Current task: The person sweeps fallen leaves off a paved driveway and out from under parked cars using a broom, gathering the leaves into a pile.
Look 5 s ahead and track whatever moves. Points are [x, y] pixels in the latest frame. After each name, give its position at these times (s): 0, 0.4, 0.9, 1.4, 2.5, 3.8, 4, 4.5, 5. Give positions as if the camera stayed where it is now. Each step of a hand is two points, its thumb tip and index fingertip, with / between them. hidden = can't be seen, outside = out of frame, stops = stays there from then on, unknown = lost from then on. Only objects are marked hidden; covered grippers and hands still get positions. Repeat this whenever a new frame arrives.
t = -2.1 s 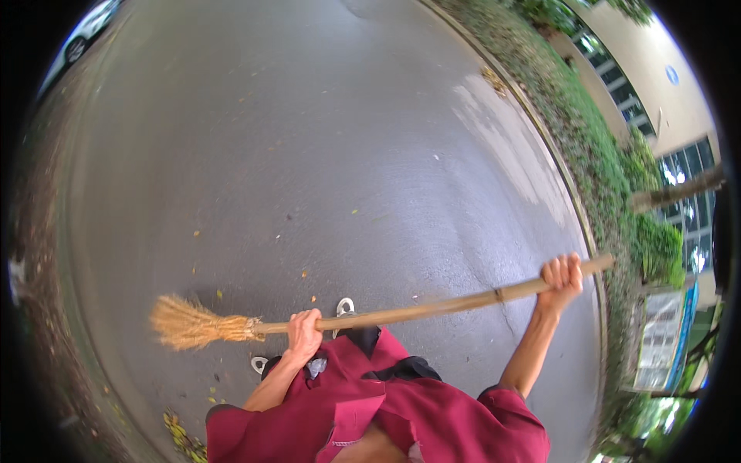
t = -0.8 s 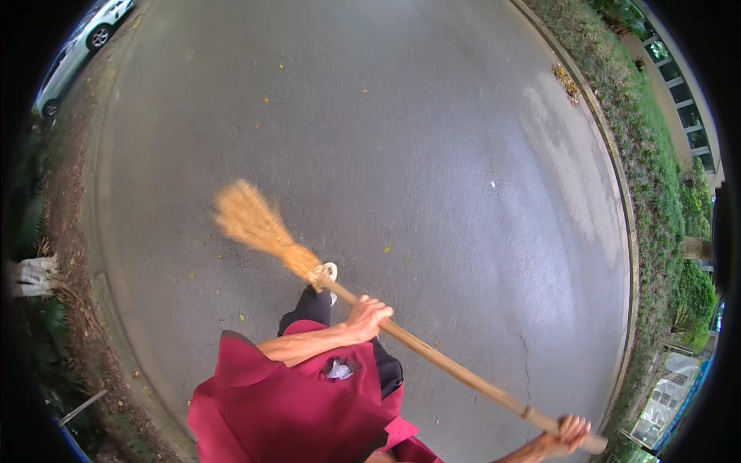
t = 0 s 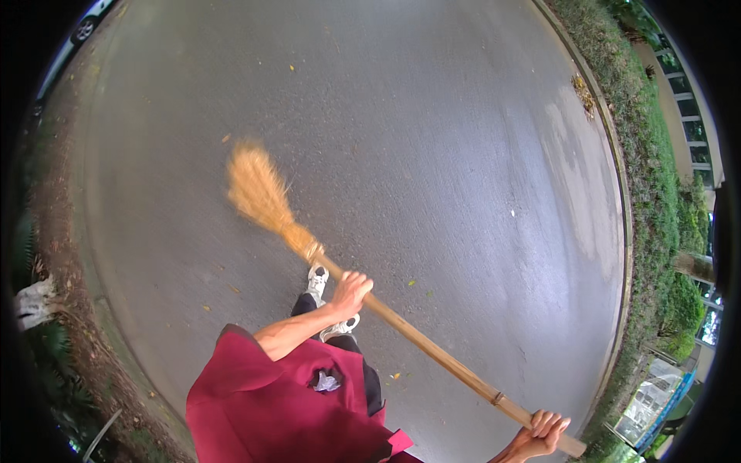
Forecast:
straw broom with bamboo handle: [382, 310] [421, 249] [347, 151] [297, 305] [185, 378] [129, 353] [149, 383] [246, 415] [336, 392]
left hand: [364, 293]/[368, 290] [415, 232]/[415, 233] [346, 152]/[346, 153] [285, 310]/[282, 302] [197, 367]/[196, 362] [147, 342]/[144, 343] [179, 362]/[175, 364] [254, 397]/[248, 394] [344, 354]/[335, 354]
right hand: [566, 420]/[554, 431] outside [524, 301]/[521, 311] [528, 255]/[528, 261] outside [84, 343]/[101, 359] [75, 386]/[88, 395] [298, 453]/[321, 453] outside

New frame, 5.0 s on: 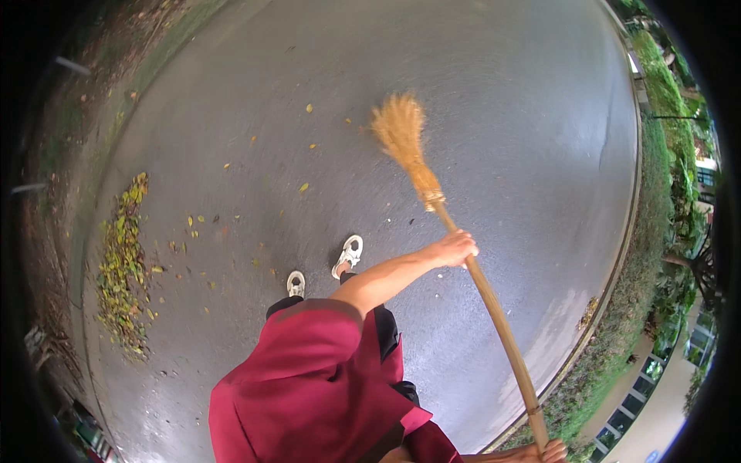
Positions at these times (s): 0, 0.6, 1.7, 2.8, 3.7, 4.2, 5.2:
straw broom with bamboo handle: [477, 274] [311, 364] [355, 400] outside outside outside [214, 402]
pile of fallen leaves: [123, 272] [130, 320] [120, 272] stops
left hand: [463, 263]/[463, 256] [249, 330]/[250, 329] [353, 380]/[353, 379] outside [260, 446]/[261, 446] [333, 451]/[333, 452] [221, 389]/[217, 389]
right hand: [566, 459]/[553, 460] [477, 392]/[469, 399] outside outside outside outside outside

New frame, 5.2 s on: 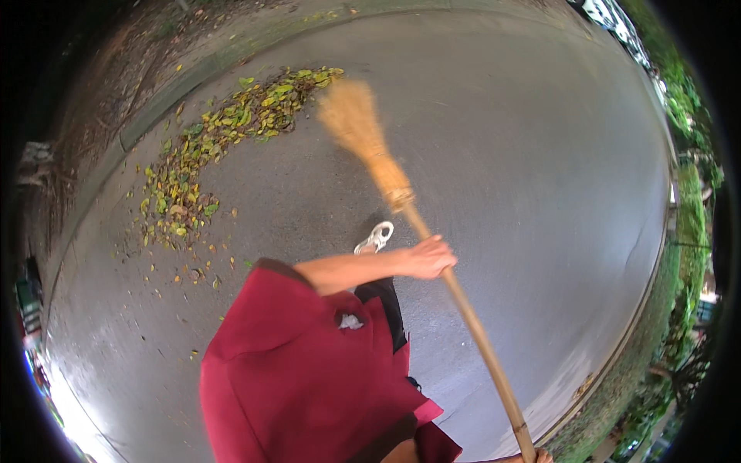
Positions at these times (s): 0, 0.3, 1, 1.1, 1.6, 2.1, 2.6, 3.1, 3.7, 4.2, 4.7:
straw broom with bamboo handle: [448, 275] [461, 202] [483, 123] [478, 111] [312, 90] [408, 108] [368, 87] [336, 84] [228, 80] [185, 132] [287, 164]
pile of fallen leaves: [199, 148] [199, 148] [199, 148] [199, 148] [177, 79] [153, 163] [153, 163] [153, 163] [132, 156] [119, 198] [131, 255]
left hand: [442, 269]/[441, 268] [435, 198]/[432, 195] [478, 126]/[477, 122] [470, 118]/[470, 114] [262, 128]/[262, 126] [424, 115]/[424, 112] [359, 116]/[359, 112] [342, 96]/[343, 92] [230, 105]/[232, 101] [185, 152]/[184, 148] [302, 192]/[296, 184]
right hand: outside [624, 340]/[611, 353] [665, 310]/[651, 317] [666, 267]/[652, 276] [438, 42]/[443, 55] [684, 245]/[675, 247] [606, 83]/[599, 95] [612, 123]/[601, 135] outside [345, 39]/[341, 57] unknown

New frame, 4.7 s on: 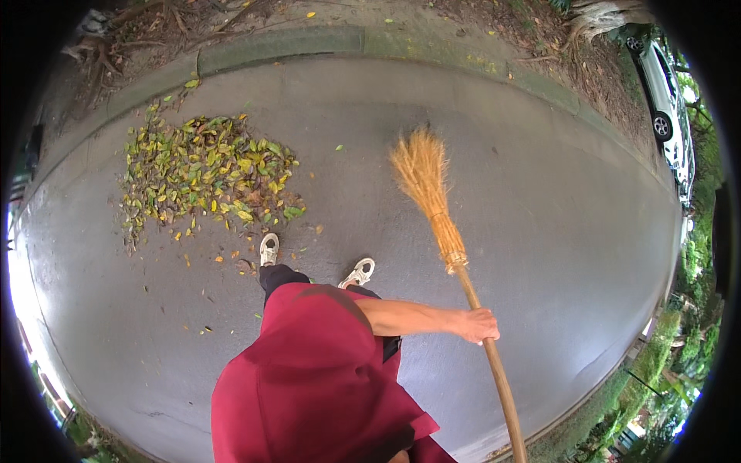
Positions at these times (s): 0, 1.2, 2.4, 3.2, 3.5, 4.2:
straw broom with bamboo handle: [477, 310] [372, 358] [200, 329] [194, 366] [184, 371] [222, 368]
pile of fallen leaves: [203, 171] [203, 171] [203, 171] [94, 237] [83, 256] [117, 202]
left hand: [482, 343]/[482, 337] [385, 321]/[384, 321] [213, 328]/[215, 324] [199, 331]/[199, 330] [188, 350]/[187, 350] [231, 330]/[231, 330]

